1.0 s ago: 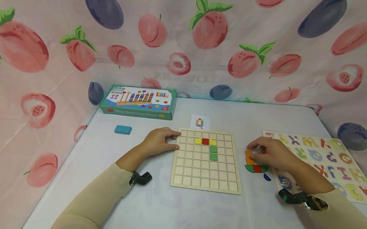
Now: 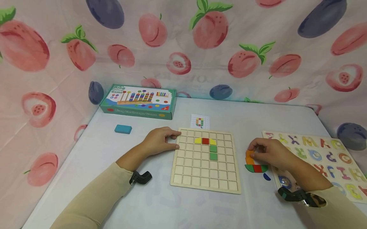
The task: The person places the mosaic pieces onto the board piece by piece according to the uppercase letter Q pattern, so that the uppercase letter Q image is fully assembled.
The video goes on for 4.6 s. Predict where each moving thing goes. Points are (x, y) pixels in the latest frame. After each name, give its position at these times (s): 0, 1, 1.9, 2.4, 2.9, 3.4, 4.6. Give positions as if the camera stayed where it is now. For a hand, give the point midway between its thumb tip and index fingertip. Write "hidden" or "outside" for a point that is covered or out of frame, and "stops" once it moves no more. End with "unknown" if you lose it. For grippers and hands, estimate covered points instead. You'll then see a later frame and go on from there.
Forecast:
orange square tile: (250, 154) (227, 146) (199, 146) stops
right hand: (250, 153) (229, 144) (200, 144) (200, 146) (198, 145) (202, 144) (233, 150)

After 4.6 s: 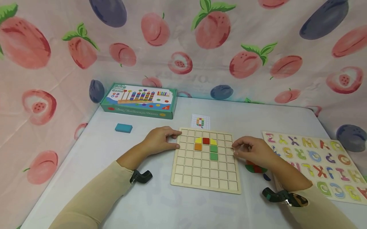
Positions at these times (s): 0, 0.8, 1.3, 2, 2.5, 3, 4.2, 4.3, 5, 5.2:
orange square tile: (249, 162) (250, 161) (250, 161) (246, 159) (235, 152) (216, 147) (197, 154) stops
right hand: (234, 150) (249, 160) (249, 161) (246, 156) (236, 150) (217, 144) (199, 152) (199, 153) (199, 154) (201, 155)

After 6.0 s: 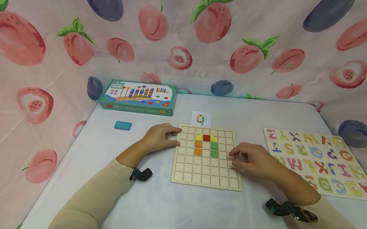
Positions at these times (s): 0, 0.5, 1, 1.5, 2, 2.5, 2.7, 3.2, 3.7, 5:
green quarter-circle tile: (250, 165) (250, 165) (250, 164) (248, 164) (237, 155) (220, 152) (211, 152) (199, 158) stops
right hand: (231, 160) (242, 164) (248, 166) (246, 163) (235, 153) (218, 149) (210, 149) (197, 157) (197, 158) (205, 158)

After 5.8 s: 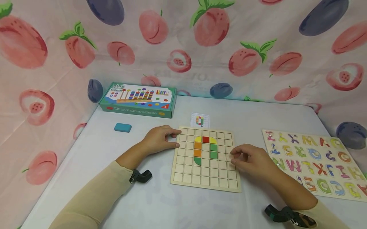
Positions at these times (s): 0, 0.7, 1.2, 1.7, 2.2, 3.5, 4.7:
red square tile: (257, 167) (257, 167) (257, 167) (245, 161) (220, 157) (205, 162) (206, 162)
right hand: (232, 157) (254, 165) (254, 166) (244, 159) (220, 156) (205, 161) (243, 160)

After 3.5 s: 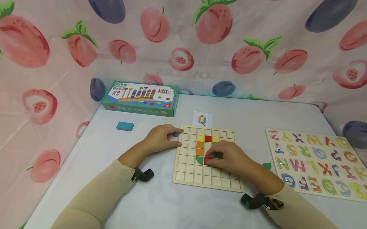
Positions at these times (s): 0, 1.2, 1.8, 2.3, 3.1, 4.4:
green quarter-circle tile: (267, 166) (267, 166) (267, 166) (266, 165) (239, 161) (215, 163)
right hand: (207, 160) (246, 160) (265, 165) (265, 166) (242, 158) (216, 161)

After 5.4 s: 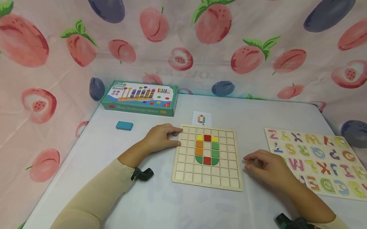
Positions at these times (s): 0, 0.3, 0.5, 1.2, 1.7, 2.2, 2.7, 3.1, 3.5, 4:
dark blue semicircle tile: (268, 174) (268, 174) (268, 174) (266, 173) (245, 170) (224, 169) (215, 169) (214, 169) (214, 169) hidden
right hand: (244, 163) (256, 168) (261, 170) (263, 174) (244, 171) (222, 171) (214, 170) stops

